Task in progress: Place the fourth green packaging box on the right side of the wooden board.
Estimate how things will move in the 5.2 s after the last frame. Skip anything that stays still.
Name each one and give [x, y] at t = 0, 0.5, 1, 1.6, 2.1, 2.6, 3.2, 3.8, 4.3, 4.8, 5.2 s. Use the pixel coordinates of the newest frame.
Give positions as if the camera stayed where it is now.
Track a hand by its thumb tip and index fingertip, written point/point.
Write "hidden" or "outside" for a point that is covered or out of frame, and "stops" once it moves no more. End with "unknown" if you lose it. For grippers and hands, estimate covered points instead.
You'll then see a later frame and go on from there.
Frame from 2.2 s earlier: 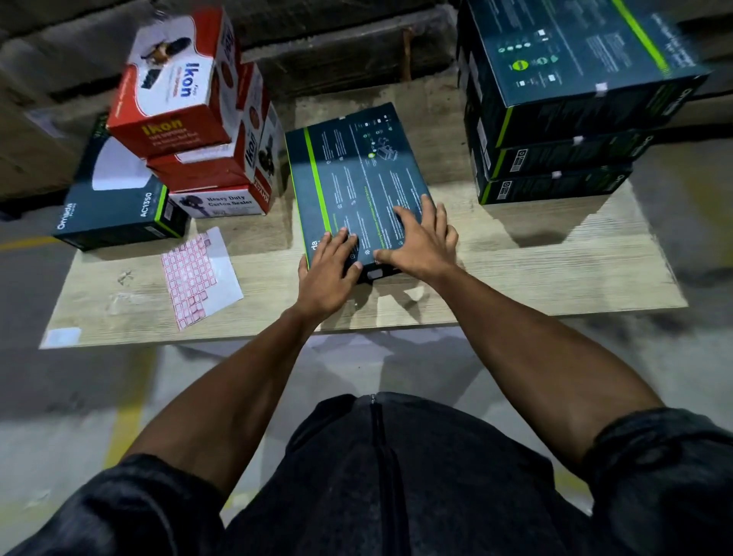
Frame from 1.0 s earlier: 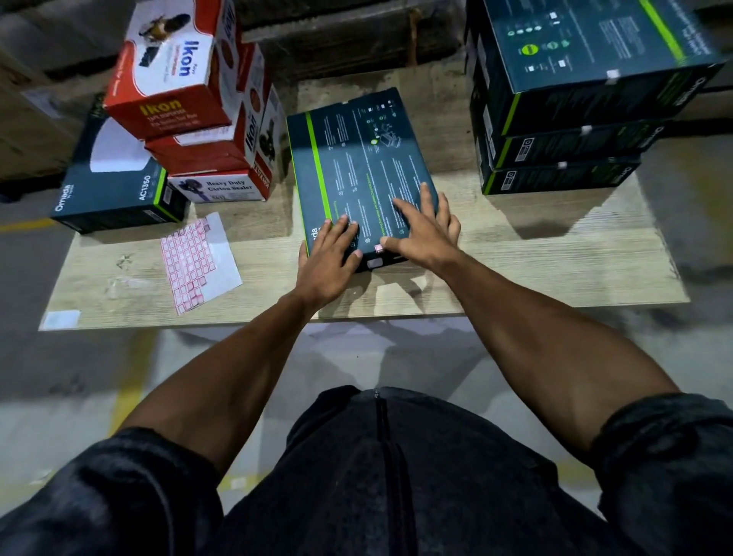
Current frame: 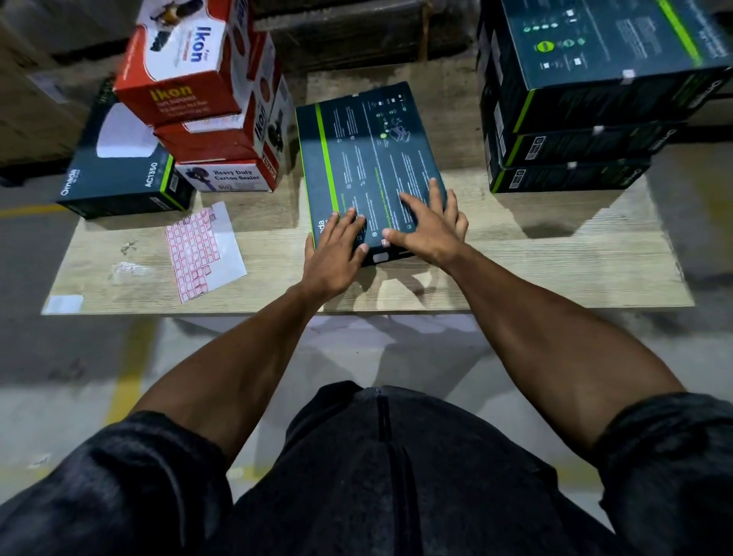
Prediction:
dark green Omada box: [368, 166] [368, 166] [370, 167] [369, 167] [369, 163] [370, 165] [371, 176] [371, 212] [371, 214] [372, 193] [379, 114]
left hand: [365, 242]/[359, 213] [365, 242]/[359, 213] [366, 244]/[360, 215] [363, 247]/[359, 214] [362, 247]/[359, 216] [363, 247]/[359, 215] [361, 258]/[358, 225] [331, 246]/[319, 227] [331, 225]/[318, 208] [325, 208]/[312, 183] [318, 125]/[300, 76]
right hand: [383, 232]/[401, 191] [382, 234]/[403, 192] [386, 233]/[405, 195] [382, 248]/[405, 203] [383, 243]/[404, 207] [384, 243]/[404, 205] [383, 258]/[405, 215] [399, 240]/[431, 205] [390, 219]/[429, 209] [391, 217]/[433, 190] [404, 147]/[454, 93]

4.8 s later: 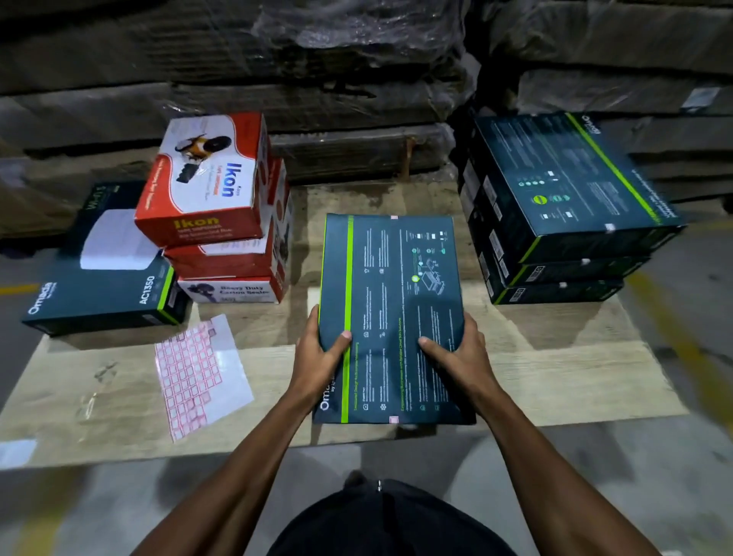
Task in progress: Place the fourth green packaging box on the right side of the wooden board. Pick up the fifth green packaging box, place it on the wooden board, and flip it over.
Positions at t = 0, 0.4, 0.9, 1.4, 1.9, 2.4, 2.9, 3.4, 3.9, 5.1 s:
dark green Omada box: [392, 312] [415, 242] [611, 133] [712, 106] [677, 130] [671, 123] outside [628, 171] stops
dark green Omada box: [112, 254] [112, 254] [112, 254] [112, 254] [112, 254] [112, 254] [112, 254] [112, 254] [112, 254] [68, 292]
left hand: [352, 333]/[334, 304] [360, 265]/[341, 219] [478, 157]/[454, 117] [601, 128]/[528, 108] [557, 154]/[518, 129] [562, 139]/[523, 116] [504, 211]/[483, 192] [338, 376]/[313, 355] [111, 346]/[87, 331] outside/[15, 312]
right hand: [418, 341]/[451, 310] [445, 288]/[483, 241] [604, 165]/[627, 122] [668, 134]/[671, 99] [653, 150]/[653, 121] [648, 141]/[648, 116] [583, 164]/[576, 147] [404, 341]/[389, 314] [221, 349]/[222, 320] [97, 307]/[153, 292]

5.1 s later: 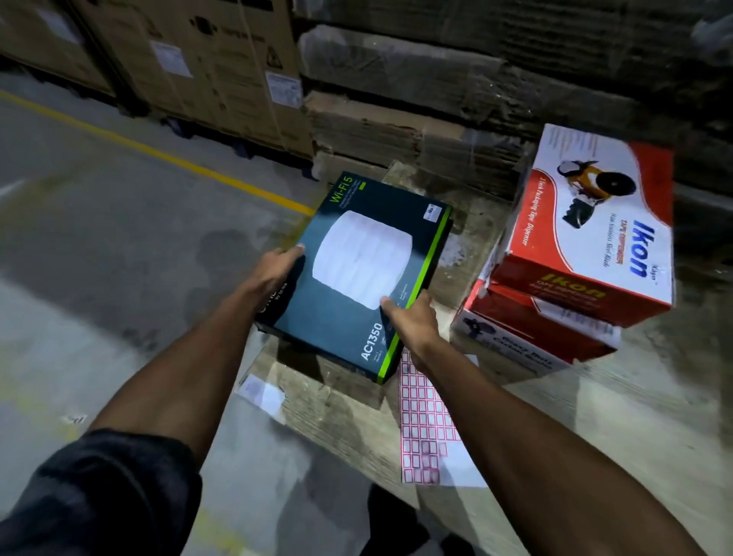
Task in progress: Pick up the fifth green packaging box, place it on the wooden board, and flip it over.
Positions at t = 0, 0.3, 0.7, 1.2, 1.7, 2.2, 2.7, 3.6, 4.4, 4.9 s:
dark green Omada box: [357, 269] [351, 271] [347, 321] outside outside outside outside outside outside outside
left hand: [303, 244]/[300, 260] [298, 252]/[296, 265] [278, 314]/[279, 314] [356, 481]/[336, 434] outside outside [703, 480]/[700, 497] outside outside outside
right hand: [376, 297]/[412, 295] [372, 300]/[411, 286] [376, 326]/[421, 281] [527, 553]/[575, 443] outside outside outside outside outside outside

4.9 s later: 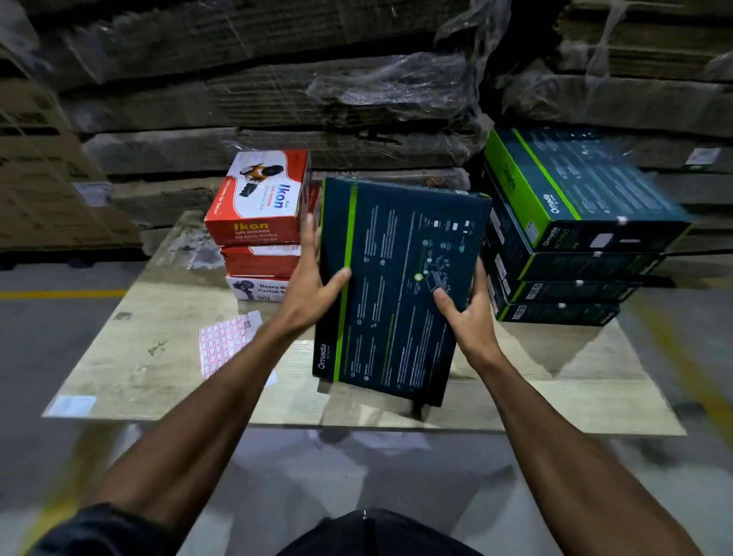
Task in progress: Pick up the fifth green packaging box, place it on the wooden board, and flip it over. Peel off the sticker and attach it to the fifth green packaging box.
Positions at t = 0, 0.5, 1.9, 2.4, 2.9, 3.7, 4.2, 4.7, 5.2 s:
dark green Omada box: [395, 287] [398, 327] [389, 297] [386, 293] [391, 295] stops
left hand: [352, 271]/[312, 214] [346, 412]/[340, 356] [364, 365]/[348, 338] [335, 389]/[324, 358] [231, 402]/[228, 387] [209, 385]/[209, 364] [205, 386]/[208, 369] [205, 376]/[209, 356] [328, 341]/[327, 318]
right hand: [432, 288]/[472, 254] [437, 296]/[444, 301] [414, 367]/[425, 326] [403, 378]/[406, 344] [304, 399]/[294, 376] [234, 374]/[238, 370] [239, 375]/[237, 371] [245, 363]/[243, 359] [368, 367]/[384, 334]

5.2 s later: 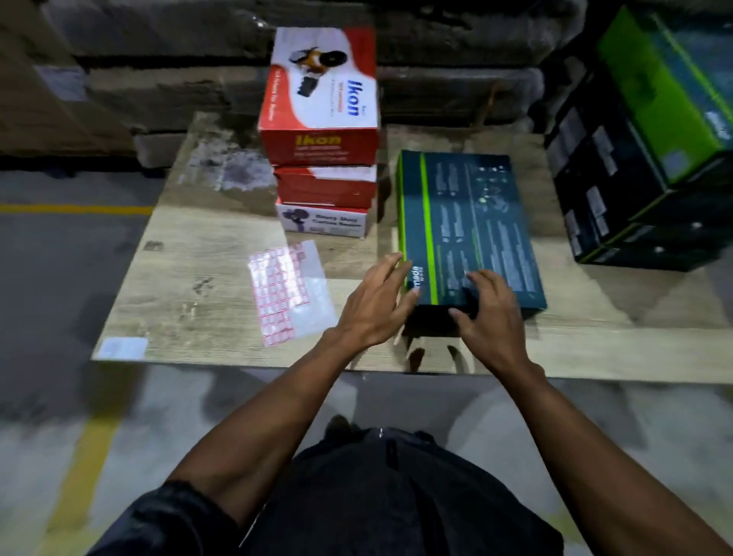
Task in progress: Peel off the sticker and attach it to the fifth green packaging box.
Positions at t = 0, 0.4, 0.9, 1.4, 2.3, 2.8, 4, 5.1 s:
small pink and white sticker: hidden hidden hidden [518, 317] [503, 298] [504, 298] [496, 295] [483, 311]
left hand: [414, 287]/[407, 259] [451, 305]/[433, 279] [464, 302]/[450, 286] [483, 297]/[477, 265] [502, 288]/[474, 275] [500, 286]/[477, 270] [461, 303]/[454, 271] [445, 310]/[450, 278]
right hand: [452, 314]/[470, 279] [480, 310]/[496, 283] [506, 300]/[519, 286] [514, 321]/[518, 324] [500, 304]/[501, 296] [502, 304]/[500, 296] [501, 315]/[503, 289] [490, 296]/[528, 255]

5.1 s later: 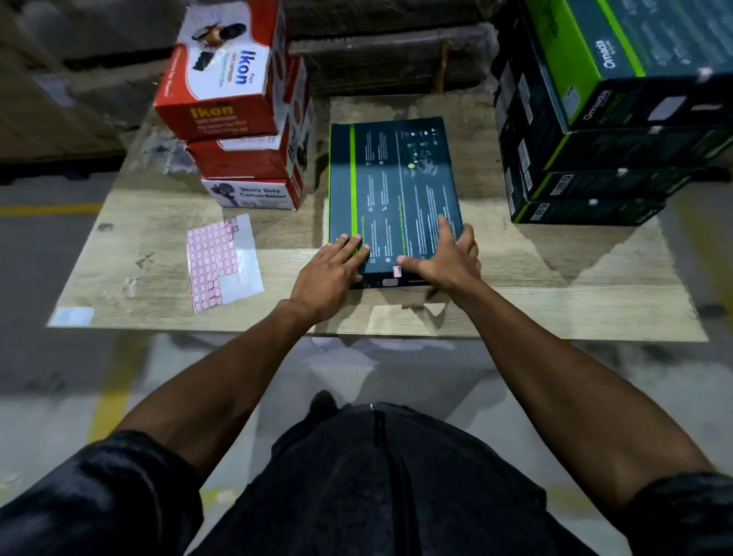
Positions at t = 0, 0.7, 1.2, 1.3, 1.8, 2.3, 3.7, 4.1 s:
right hand: [398, 256]/[445, 214] [392, 260]/[439, 218] [389, 260]/[439, 218] [387, 262]/[439, 219] [389, 261]/[438, 221] [388, 261]/[440, 219] [389, 266]/[412, 226] [391, 262]/[415, 222]

